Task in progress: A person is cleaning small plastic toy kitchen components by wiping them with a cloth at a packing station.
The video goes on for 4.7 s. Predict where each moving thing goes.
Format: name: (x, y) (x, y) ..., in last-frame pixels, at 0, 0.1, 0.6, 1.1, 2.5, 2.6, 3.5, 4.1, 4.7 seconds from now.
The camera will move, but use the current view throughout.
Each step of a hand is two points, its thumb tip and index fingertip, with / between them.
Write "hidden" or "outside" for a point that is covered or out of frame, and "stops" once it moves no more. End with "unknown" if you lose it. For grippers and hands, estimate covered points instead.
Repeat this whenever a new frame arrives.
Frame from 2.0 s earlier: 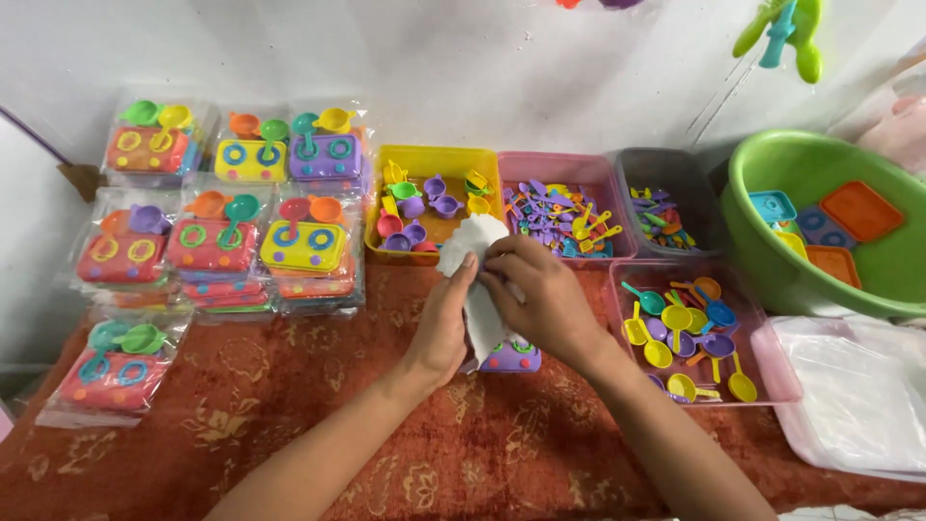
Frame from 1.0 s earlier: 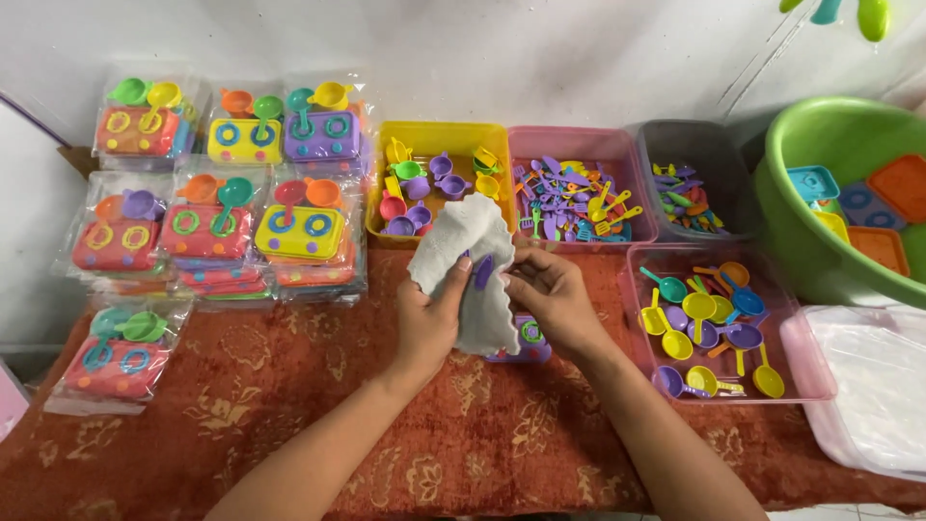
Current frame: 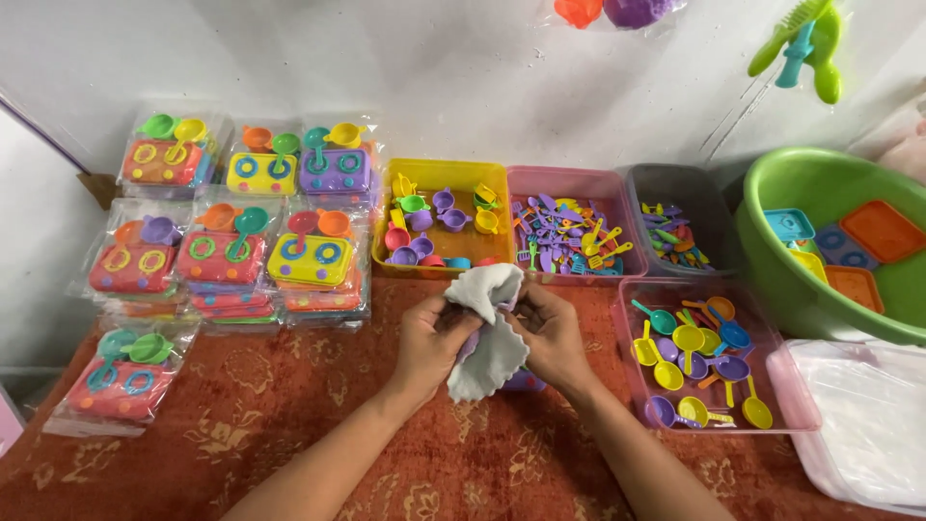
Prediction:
white and lilac cloth: (486, 326) (485, 322) (478, 310) (477, 308) (471, 310) (468, 311) (472, 315) (472, 304) (468, 304)
pair of small purple toy pieces: (505, 305) (501, 304) (482, 297) (492, 293) hidden hidden hidden hidden hidden
left hand: (487, 312)/(475, 314) (483, 309)/(472, 314) (480, 304)/(477, 311) (477, 304)/(473, 297) (479, 307)/(474, 300) (466, 310)/(470, 295) (474, 316)/(478, 322) (476, 308)/(472, 288) (473, 306)/(470, 292)

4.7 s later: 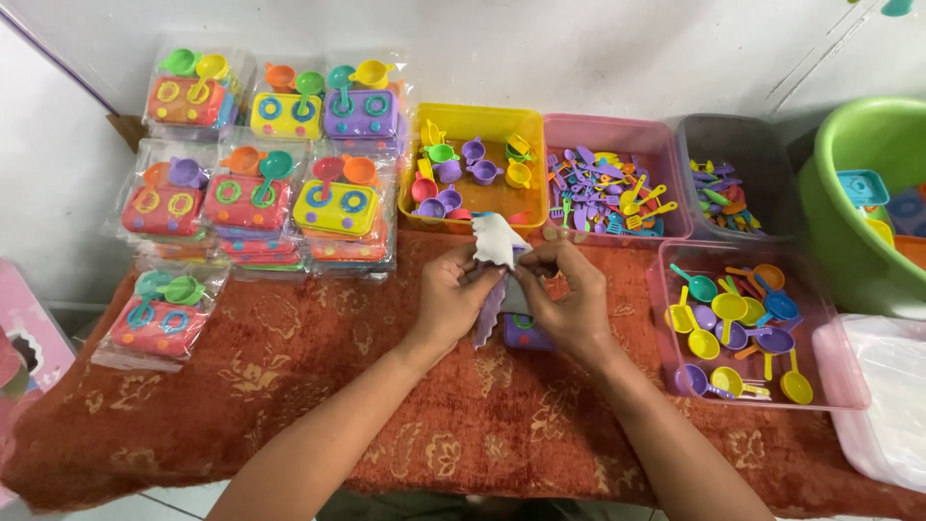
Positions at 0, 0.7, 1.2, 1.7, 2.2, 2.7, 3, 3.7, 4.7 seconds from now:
pair of small purple toy pieces: hidden (516, 259) (520, 257) (517, 259) (514, 260) (508, 251) (504, 254) (497, 260) (499, 265)
left hand: (503, 265)/(500, 251) (501, 272)/(501, 250) (499, 265)/(504, 273) (483, 248)/(496, 292) (480, 249)/(493, 270) (502, 264)/(513, 253) (489, 255)/(511, 255) (490, 243)/(503, 285) (482, 265)/(508, 248)
right hand: (513, 268)/(522, 259) (514, 267)/(513, 249) (516, 266)/(518, 252) (506, 279)/(513, 253) (524, 263)/(529, 249) (512, 265)/(512, 258) (520, 264)/(512, 249) (498, 277)/(493, 272) (504, 276)/(498, 276)

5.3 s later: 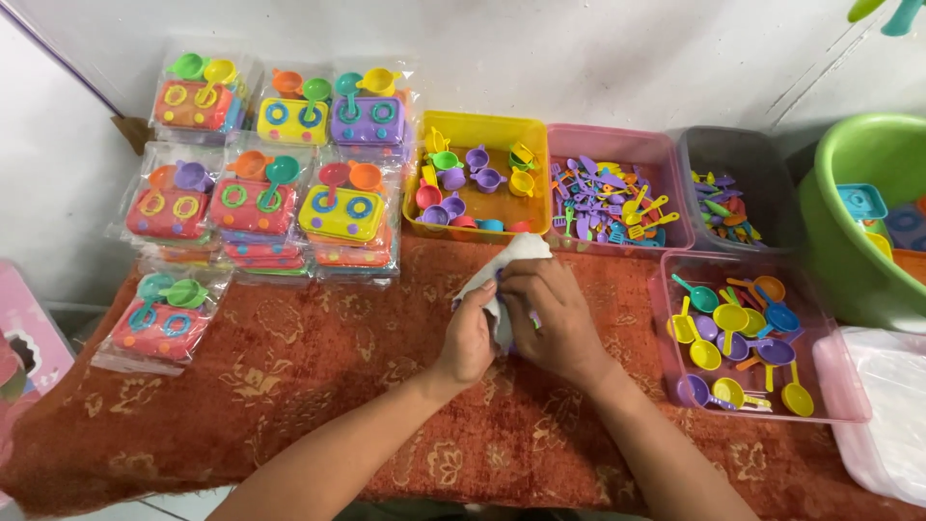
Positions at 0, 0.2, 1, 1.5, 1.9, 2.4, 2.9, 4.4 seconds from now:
white and lilac cloth: (498, 278) (496, 269) (502, 281) (502, 279) (493, 274) (497, 276) (503, 284) (465, 245)
pair of small purple toy pieces: (501, 275) (510, 275) (510, 271) (500, 279) (491, 286) (506, 279) (510, 274) (493, 342)
left hand: (496, 285)/(518, 272) (493, 280)/(517, 266) (504, 280)/(531, 271) (498, 284)/(517, 270) (486, 279)/(508, 265) (492, 280)/(515, 266) (505, 288)/(526, 269) (425, 220)/(449, 199)
right hand: (505, 287)/(500, 287) (515, 278)/(510, 279) (516, 276)/(512, 275) (502, 291)/(497, 293) (498, 291)/(493, 294) (515, 280)/(509, 279) (515, 277)/(513, 275) (656, 226)/(651, 216)

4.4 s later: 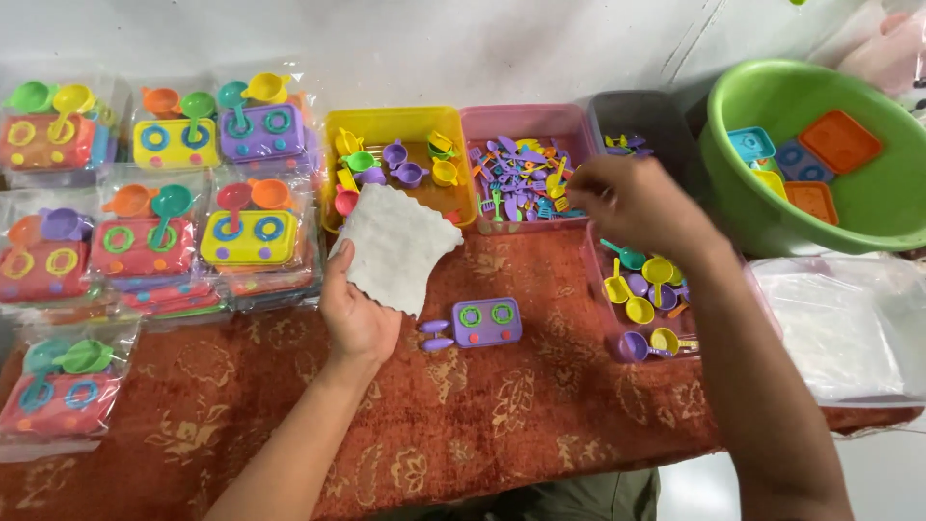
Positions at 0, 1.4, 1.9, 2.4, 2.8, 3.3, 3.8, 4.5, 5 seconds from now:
white and lilac cloth: (391, 249) (430, 278) (418, 261) (429, 263) stops
left hand: (341, 231)/(366, 204) (386, 251)/(432, 231) (398, 255)/(435, 241) (407, 264)/(441, 251) (415, 265)/(453, 251) (416, 267)/(451, 254) (417, 264)/(452, 251) (418, 265)/(446, 252) (409, 263)/(441, 249)
right hand: (576, 200)/(570, 190) (440, 256)/(432, 248) (429, 277)/(419, 278) (436, 284)/(421, 288) (456, 264)/(440, 269) (442, 279)/(426, 288) (449, 270)/(436, 279) (437, 285)/(426, 288) (439, 282)/(427, 285)

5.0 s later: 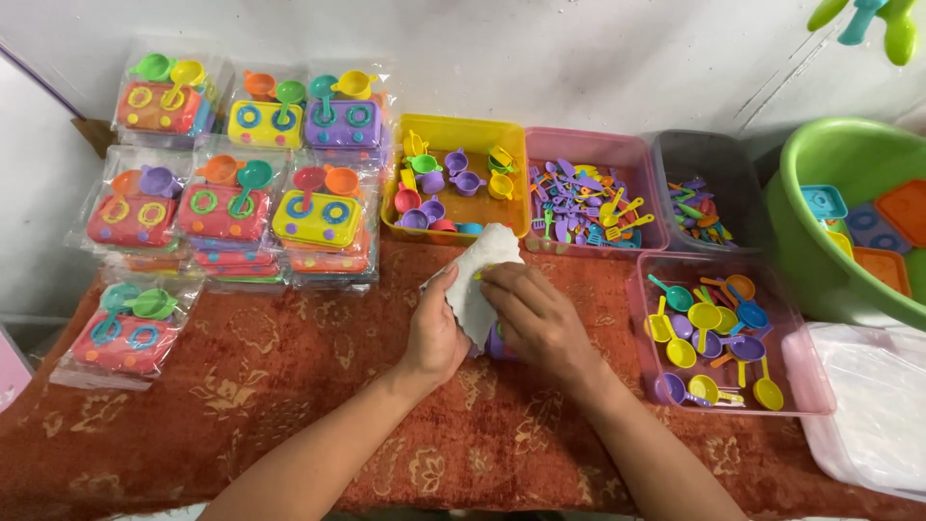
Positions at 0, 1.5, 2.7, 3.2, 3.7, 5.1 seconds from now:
white and lilac cloth: (479, 278) (478, 279) (479, 282) (479, 277) (480, 280) (456, 258)
pair of small yellow toy pieces: (480, 275) (491, 267) (487, 269) (482, 271) (483, 274) (509, 313)
left hand: (458, 269)/(490, 260) (456, 262)/(491, 254) (456, 264)/(491, 258) (454, 264)/(489, 255) (455, 263)/(489, 255) (424, 243)/(452, 223)
right hand: (488, 290)/(477, 291) (506, 280)/(495, 284) (504, 277)/(488, 281) (499, 280)/(485, 288) (499, 284)/(486, 289) (564, 215)/(566, 179)

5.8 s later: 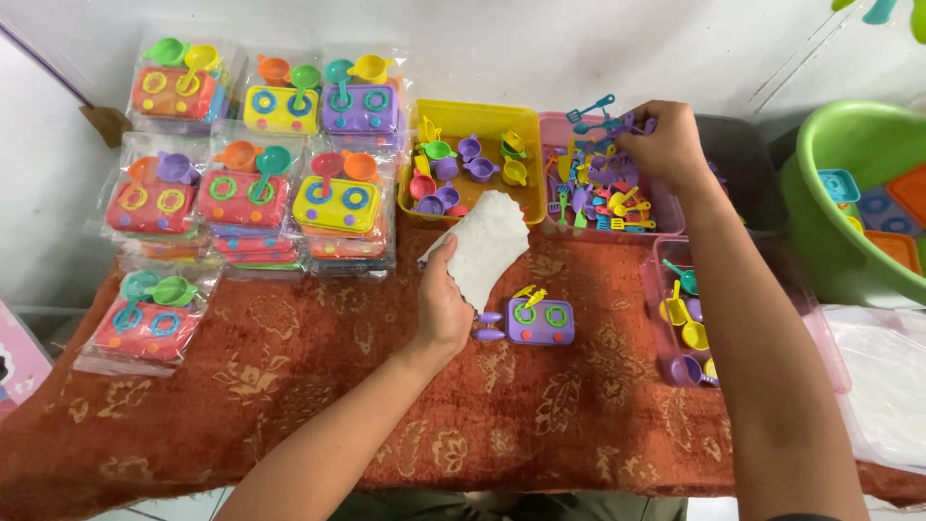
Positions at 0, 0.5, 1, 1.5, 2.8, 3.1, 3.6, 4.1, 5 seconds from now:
white and lilac cloth: (483, 246) (485, 245) (490, 247) (500, 256) (536, 239) (527, 242) (523, 264) (526, 272) (513, 287)
bunch of blue toy utensils: (600, 122) (607, 126) (615, 131) (569, 237) (512, 215) (521, 238) (518, 265) (520, 280) (507, 300)
left hand: (453, 230)/(482, 211) (455, 231)/(483, 213) (456, 239)/(487, 216) (470, 227)/(507, 213) (526, 222)/(528, 221) (538, 236)/(531, 228) (486, 228)/(515, 230) (460, 222)/(497, 230) (512, 250)/(509, 257)
right hand: (617, 142)/(626, 131) (604, 154)/(605, 148) (633, 117)/(626, 111) (570, 214)/(563, 185) (551, 247)/(545, 237) (557, 246)/(556, 244) (559, 247)/(558, 257) (553, 253)/(552, 255) (532, 263)/(533, 264)

